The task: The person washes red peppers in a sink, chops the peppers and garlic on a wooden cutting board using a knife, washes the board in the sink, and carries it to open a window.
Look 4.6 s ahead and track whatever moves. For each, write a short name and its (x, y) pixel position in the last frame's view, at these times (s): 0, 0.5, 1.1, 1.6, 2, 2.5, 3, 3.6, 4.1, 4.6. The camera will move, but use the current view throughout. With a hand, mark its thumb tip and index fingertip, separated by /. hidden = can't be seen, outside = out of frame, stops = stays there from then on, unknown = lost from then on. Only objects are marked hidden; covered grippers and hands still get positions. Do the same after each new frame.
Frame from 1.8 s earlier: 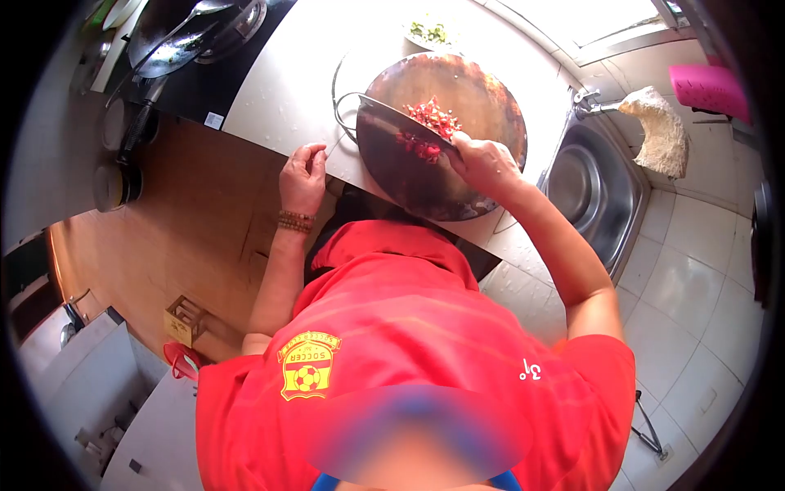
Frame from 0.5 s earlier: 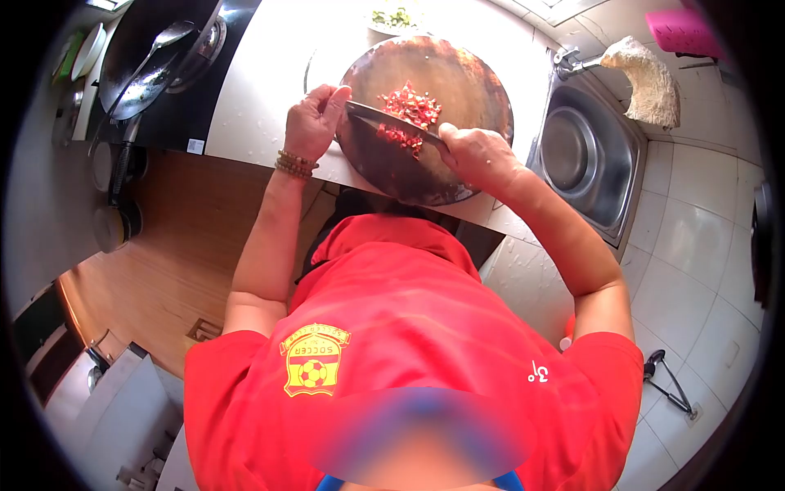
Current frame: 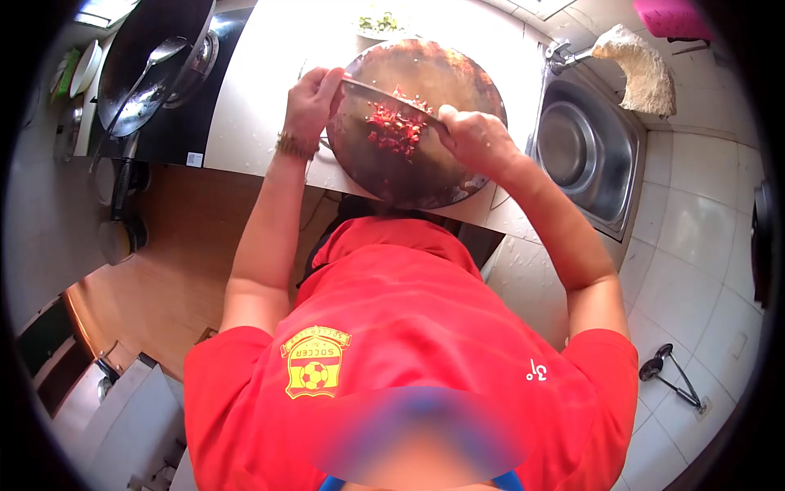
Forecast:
steel cleaver: (392, 101) (406, 82) (414, 87) (458, 95) (448, 114) (445, 132) (399, 94) (418, 90) (419, 92) (433, 115)
left hand: (342, 75)/(345, 89) (363, 43)/(362, 57) (386, 40)/(386, 50) (362, 91)/(362, 83) (361, 111)/(365, 97) (384, 107)/(389, 101) (366, 79)/(368, 75) (376, 97)/(380, 92) (379, 103)/(386, 94) (407, 158)/(424, 124)
right hand: (443, 126)/(451, 125) (445, 116)/(456, 115) (445, 125)/(456, 127) (461, 143)/(474, 147) (438, 164)/(450, 169) (427, 176)/(432, 187) (402, 147)/(417, 151) (419, 136)/(432, 141) (418, 140)/(431, 145) (433, 159)/(431, 167)

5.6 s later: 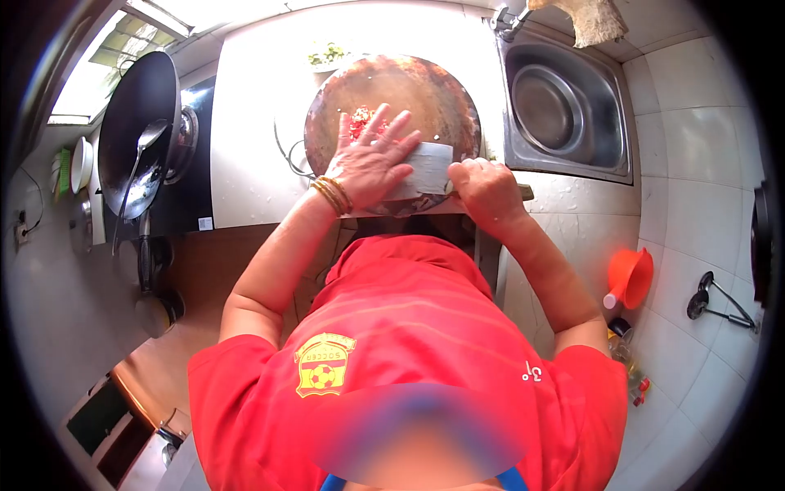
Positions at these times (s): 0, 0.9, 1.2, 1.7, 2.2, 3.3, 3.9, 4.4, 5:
steel cleaver: (427, 169) (400, 163) (373, 145) (335, 59) (414, 82) (408, 127) (408, 127) (408, 127) hidden
chopped red peppers: (363, 123) (379, 132) (364, 110) (338, 33) (330, 41) (330, 41) (330, 41) hidden hidden
left hand: (403, 167)/(412, 134) (377, 133)/(374, 110) (362, 116)/(363, 100) (342, 22)/(342, 19) outside/(315, 5) (435, 103)/(437, 96) (324, 24)/(323, 21) (359, 26)/(354, 6) (453, 459)/(463, 465)
right hand: (461, 181)/(463, 180) (385, 204)/(387, 211) (348, 186)/(350, 190) (323, 75)/(324, 80) (407, 127)/(417, 132) (408, 358)/(418, 350) (399, 354)/(401, 350) (405, 355)/(411, 350) (351, 423)/(351, 420)

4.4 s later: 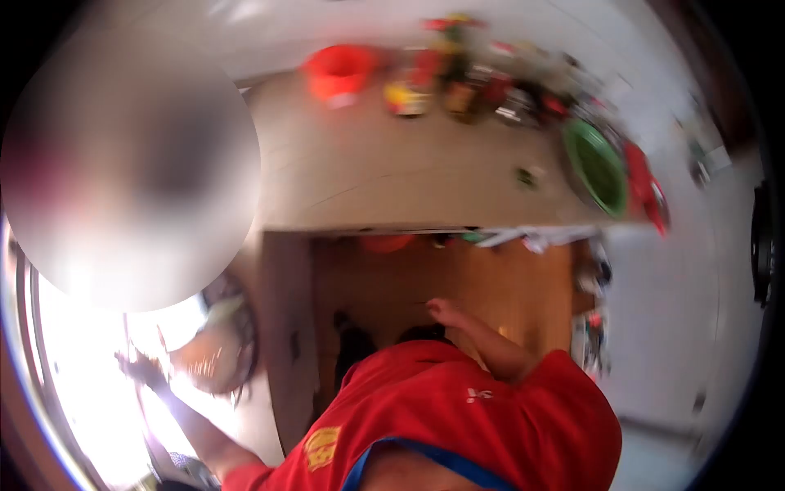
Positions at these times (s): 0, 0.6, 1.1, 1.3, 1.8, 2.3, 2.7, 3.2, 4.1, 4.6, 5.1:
handful of garlic cloves: hidden hidden hidden hidden hidden hidden hidden hidden hidden (610, 228) (557, 305)
left hand: (133, 340)/(121, 340) (559, 247)/(569, 232) (645, 212)/(647, 211) (635, 200)/(634, 197) (619, 201)/(616, 197) (619, 200)/(616, 196) (628, 184)/(624, 184) (621, 206)/(615, 201) (628, 206)/(622, 204) (610, 220)/(610, 215) (559, 304)/(549, 286)
right hand: (431, 311)/(429, 304) (534, 357)/(531, 355) (590, 312)/(588, 310) (607, 299)/(604, 298) (627, 272)/(624, 270) (624, 263)/(620, 261) (622, 261)/(619, 259) (623, 257)/(619, 257) (622, 259)/(618, 256) (666, 241)/(664, 238) (694, 304)/(693, 304)

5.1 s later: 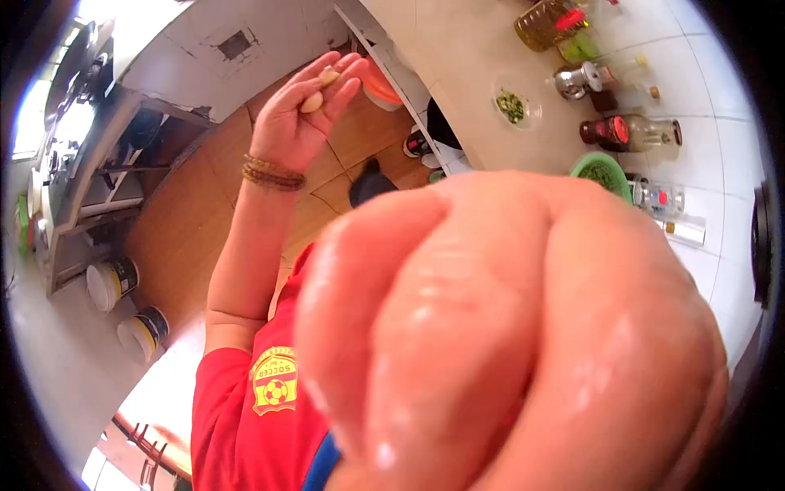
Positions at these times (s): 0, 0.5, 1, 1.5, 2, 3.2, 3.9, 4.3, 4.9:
handful of garlic cloves: (318, 91) outside outside hidden hidden hidden outside hidden hidden
left hand: (315, 77)/(338, 54) outside outside outside outside outside outside outside outside

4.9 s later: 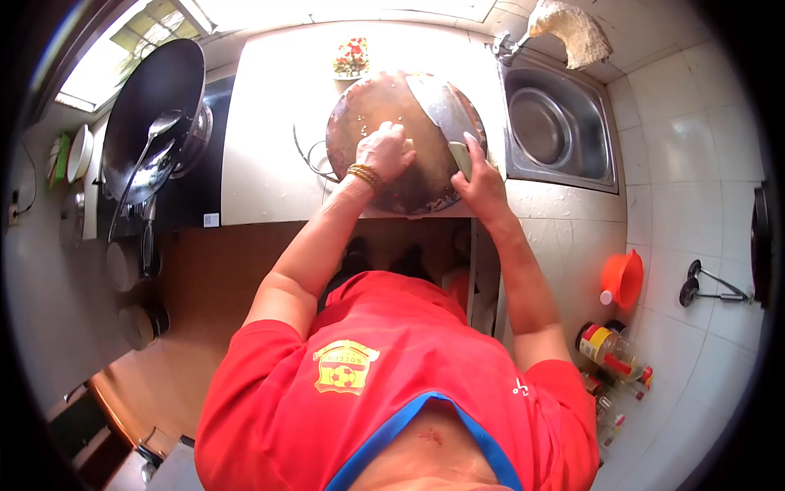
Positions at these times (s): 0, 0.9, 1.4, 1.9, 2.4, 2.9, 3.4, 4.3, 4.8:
steel cleaver: (444, 112) (423, 157) (436, 160) (461, 169) (451, 176) (579, 163) (490, 175) (555, 208) (506, 179)
handful of garlic cloves: hidden hidden (418, 149) (459, 137) (425, 141) (424, 147) stops
left hand: (408, 154)/(396, 142) (346, 135)/(344, 132) (366, 137)/(365, 134) (438, 140)/(438, 129) (432, 144)/(430, 132) (416, 135)/(415, 129) (420, 139)/(414, 138) (544, 136)/(550, 122) (402, 139)/(405, 131)
right hand: (455, 177)/(468, 140) (435, 228)/(437, 188) (443, 235)/(449, 194) (473, 245)/(470, 214) (472, 254)/(468, 215) (531, 258)/(533, 240) (488, 239)/(487, 223) (530, 248)/(532, 248) (513, 229)/(509, 221)

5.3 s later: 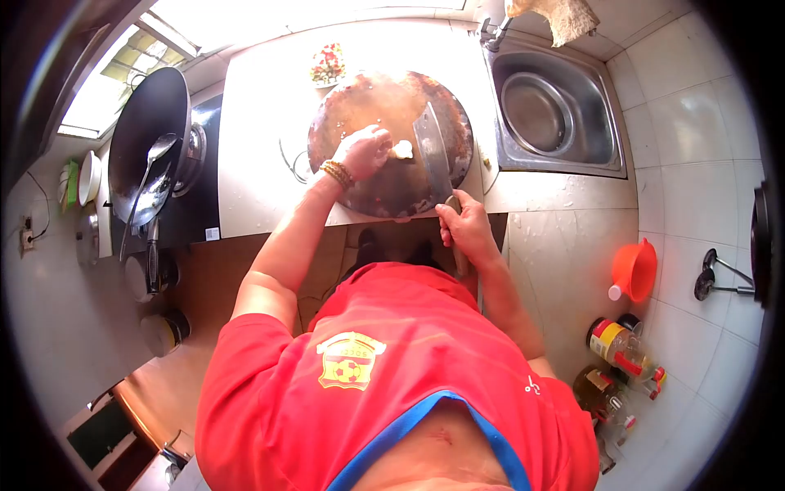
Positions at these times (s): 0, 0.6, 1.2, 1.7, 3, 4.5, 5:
steel cleaver: (434, 153) (422, 151) (405, 157) (403, 148) (395, 143) (389, 155) (411, 139)
left hand: (388, 151)/(385, 146) (402, 161)/(405, 148) (397, 152)/(398, 142) (396, 151)/(396, 147) (392, 151)/(391, 147) (380, 158)/(378, 160) (386, 152)/(382, 149)
right hand: (439, 206)/(446, 189) (422, 205)/(434, 188) (418, 198)/(428, 182) (420, 188)/(429, 188) (418, 191)/(426, 191) (417, 198)/(424, 196) (437, 184)/(444, 182)

